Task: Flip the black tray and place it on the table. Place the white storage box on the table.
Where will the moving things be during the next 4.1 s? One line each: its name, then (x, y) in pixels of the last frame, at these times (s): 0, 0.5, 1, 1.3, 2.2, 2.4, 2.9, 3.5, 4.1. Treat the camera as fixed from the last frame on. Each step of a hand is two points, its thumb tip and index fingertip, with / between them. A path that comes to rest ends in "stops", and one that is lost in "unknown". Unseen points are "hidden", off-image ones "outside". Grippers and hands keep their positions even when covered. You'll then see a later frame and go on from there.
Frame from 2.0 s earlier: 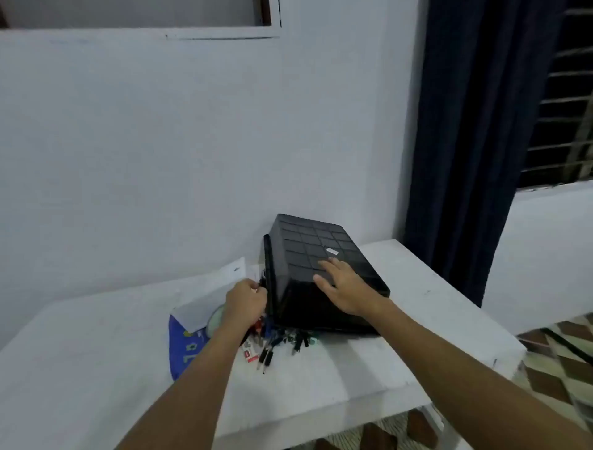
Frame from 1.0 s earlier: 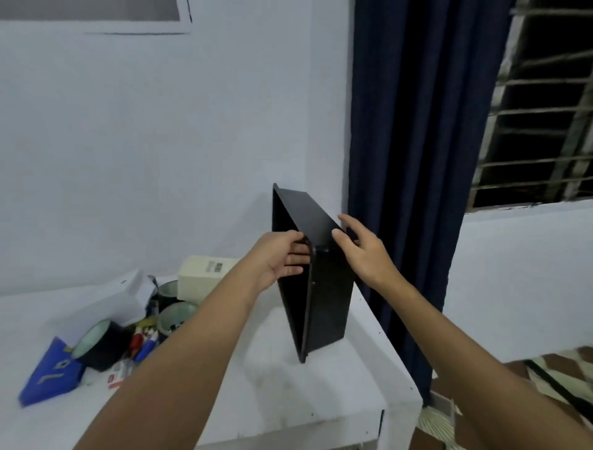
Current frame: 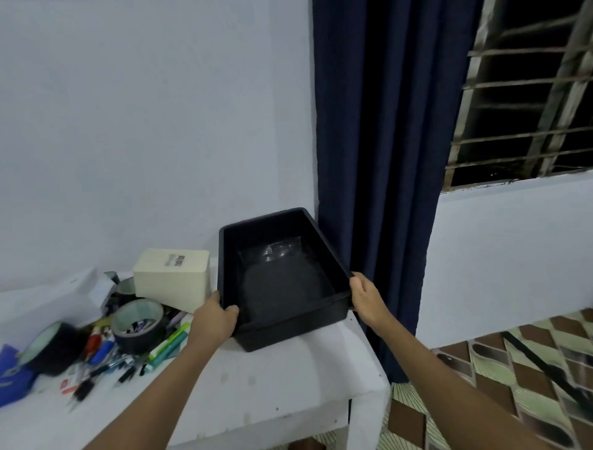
cream storage box: (173, 277) (173, 277) (183, 280) (177, 280) (151, 202) (160, 207) (196, 233) (195, 250) (181, 244)
left hand: (231, 306)/(227, 300) (225, 294)/(223, 301) (160, 252)/(153, 253) (143, 242)/(137, 244) (131, 199)/(152, 207) (145, 205)/(156, 206) (174, 228)/(173, 223) (177, 245)/(177, 244) (162, 234)/(159, 235)
right hand: (351, 281)/(343, 292) (350, 284)/(347, 272) (231, 253)/(229, 237) (172, 283)/(178, 239) (157, 214)/(154, 167) (163, 211)/(164, 173) (205, 223)/(203, 232) (204, 247)/(214, 244) (185, 237)/(195, 235)

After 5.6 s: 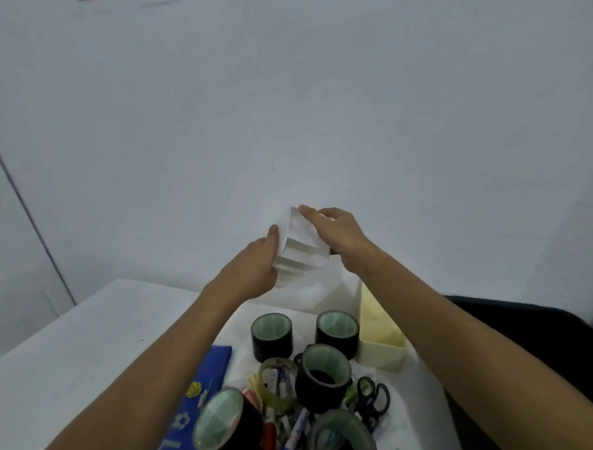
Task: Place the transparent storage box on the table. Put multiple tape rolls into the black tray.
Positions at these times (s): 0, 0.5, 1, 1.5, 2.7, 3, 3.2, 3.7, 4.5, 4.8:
transparent storage box: (299, 245) (296, 269) (295, 281) stops
black tape roll: (271, 337) (271, 337) (271, 337) (271, 337) (364, 291) (491, 311) (507, 337) (502, 343) (508, 341) (502, 342)
black tape roll: (323, 376) (323, 376) (323, 376) (323, 376) (413, 310) (540, 331) (556, 361) (556, 362) (555, 354) (554, 353)
left hand: (271, 262)/(276, 221) (278, 274)/(289, 244) (282, 283)/(285, 263) (272, 302)/(270, 284) (355, 288)/(353, 299) (481, 312)/(475, 318) (497, 347)/(494, 343) (490, 361)/(489, 352) (512, 365)/(501, 343) (506, 356)/(491, 343)
right hand: (300, 205)/(311, 213) (308, 255)/(307, 238) (305, 261)/(313, 247) (298, 310)/(306, 303) (428, 308)/(421, 301) (564, 352)/(546, 337) (580, 382)/(558, 366) (588, 395)/(566, 378) (557, 390)/(573, 350) (556, 380)/(565, 357)

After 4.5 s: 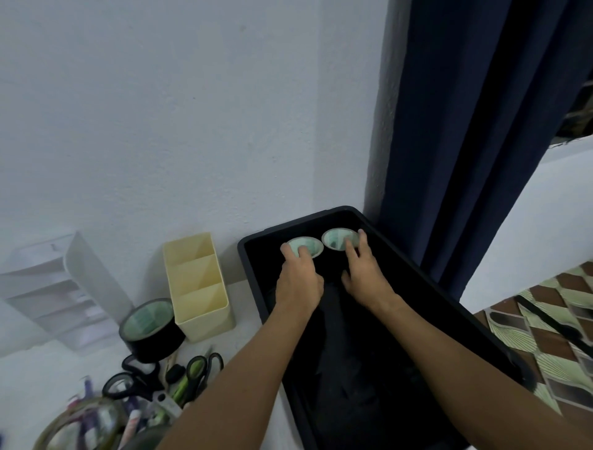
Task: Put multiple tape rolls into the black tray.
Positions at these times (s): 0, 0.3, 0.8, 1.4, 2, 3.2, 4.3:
black tape roll: (152, 330) (152, 330) (152, 330) (152, 330) (151, 338) (309, 244) (367, 277)
black tape roll: outside outside outside outside outside (260, 241) (325, 290)
left hand: (314, 271)/(304, 257) (310, 265)/(299, 260) (303, 266)/(300, 263) (300, 276)/(290, 260) outside (241, 254)/(240, 245) (320, 315)/(326, 308)
right hand: (348, 272)/(351, 237) (345, 266)/(348, 244) (335, 280)/(348, 242) (338, 283)/(343, 241) (113, 354)/(110, 336) (320, 265)/(311, 254) (383, 303)/(370, 291)

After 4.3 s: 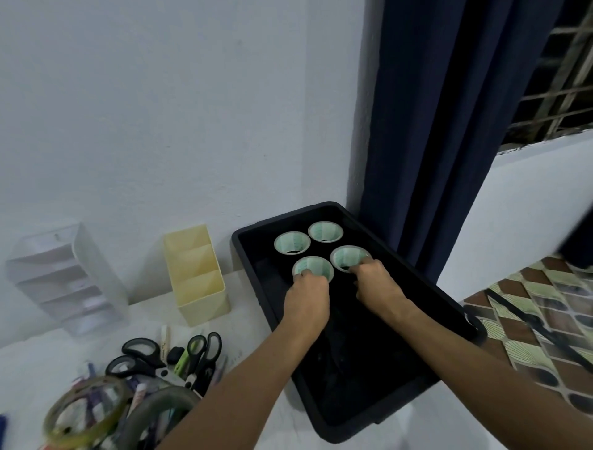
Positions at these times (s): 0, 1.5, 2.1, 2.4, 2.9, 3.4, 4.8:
wide grayish tape roll: (159, 422) (159, 422) (175, 440) (177, 394) (339, 268) (374, 297) (375, 291)
thin yellow tape roll: (88, 411) (88, 411) (100, 409) (105, 382) (263, 282) (377, 347) (406, 342)
left hand: (309, 293)/(315, 289) (145, 331)/(155, 308) (78, 436)/(91, 419) (77, 398)/(92, 386) (248, 294)/(258, 292) (362, 346)/(367, 347) (385, 348)/(391, 332)
right hand: (364, 283)/(352, 274) (205, 330)/(208, 317) (167, 402)/(168, 390) (181, 358)/(190, 361) (360, 258)/(365, 271) (402, 292)/(406, 304) (386, 305)/(395, 302)

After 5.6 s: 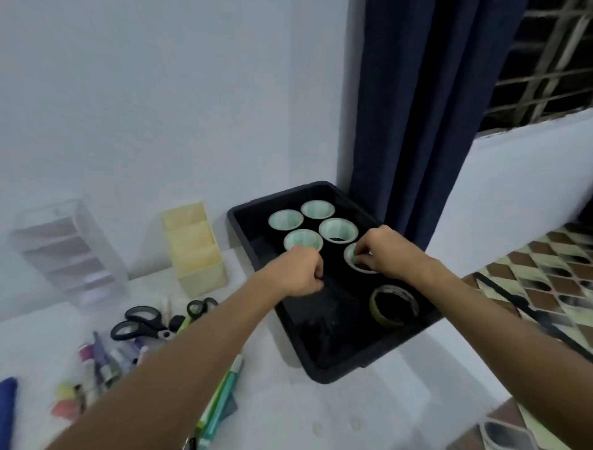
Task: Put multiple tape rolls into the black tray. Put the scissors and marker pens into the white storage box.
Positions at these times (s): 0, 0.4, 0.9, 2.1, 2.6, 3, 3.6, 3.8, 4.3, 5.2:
large black scissors: (148, 327) (148, 327) (160, 330) (124, 164) (152, 180) (167, 198) (159, 204) (152, 207) (154, 214) (154, 214)
small black scissors: (201, 309) (201, 309) (200, 310) (188, 185) (188, 186) (189, 203) (175, 210) (172, 213) (191, 218) (191, 218)
white marker with blue cap: (132, 393) (132, 393) (132, 393) (132, 393) (132, 393) (132, 393) (132, 393) (132, 393) (132, 393) (125, 376)
white marker with black cap: hidden (182, 381) (182, 381) (182, 381) (182, 381) (182, 381) (182, 381) (182, 381) (182, 381) (180, 364)
left hand: (321, 283)/(319, 279) (176, 277)/(172, 272) (154, 307)/(130, 321) (125, 135)/(116, 134) (153, 164)/(147, 164) (161, 192)/(160, 192) (156, 197)/(158, 202) (146, 197)/(151, 210) (138, 303)/(133, 300) (132, 323)/(125, 329)
right hand: (354, 260)/(356, 263) (221, 279)/(222, 278) (198, 309)/(209, 303) (183, 164)/(186, 158) (185, 174)/(190, 179) (183, 194)/(193, 205) (168, 209)/(180, 213) (178, 217)/(186, 221) (174, 292)/(167, 288) (191, 324)/(187, 318)

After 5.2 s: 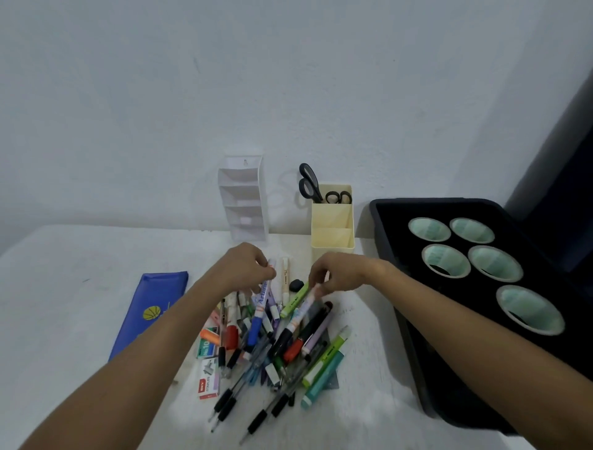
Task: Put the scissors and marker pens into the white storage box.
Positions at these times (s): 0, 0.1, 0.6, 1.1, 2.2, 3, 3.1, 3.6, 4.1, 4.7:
white marker with blue cap: (259, 311) (271, 284) (317, 191) (316, 210) (314, 220) (314, 220) (314, 220) (314, 220) hidden hidden
white marker with black cap: (295, 322) (302, 303) (343, 190) (332, 213) (321, 220) (321, 220) (321, 220) (321, 220) hidden hidden
white marker with red cap: (232, 324) (232, 324) (232, 324) (232, 324) (232, 324) (232, 324) (233, 324) (257, 277) (341, 189) (334, 208)
black marker with red cap: (308, 332) (308, 332) (308, 332) (308, 332) (308, 332) (305, 334) (305, 334) (318, 272) (358, 191) (346, 214)
left hand: (273, 271)/(266, 273) (275, 245)/(270, 245) (319, 182)/(318, 184) (316, 211)/(318, 206) (291, 246)/(290, 234) (241, 296)/(223, 291) (243, 290)/(223, 293) (266, 252)/(262, 248) (345, 181)/(340, 173) (337, 209)/(333, 208)
right hand: (314, 292)/(310, 286) (317, 268)/(314, 264) (353, 176)/(348, 169) (332, 214)/(326, 207) (325, 255)/(320, 246) (327, 309)/(317, 303) (326, 309)/(317, 301) (331, 254)/(328, 248) (366, 184)/(365, 173) (346, 216)/(344, 214)

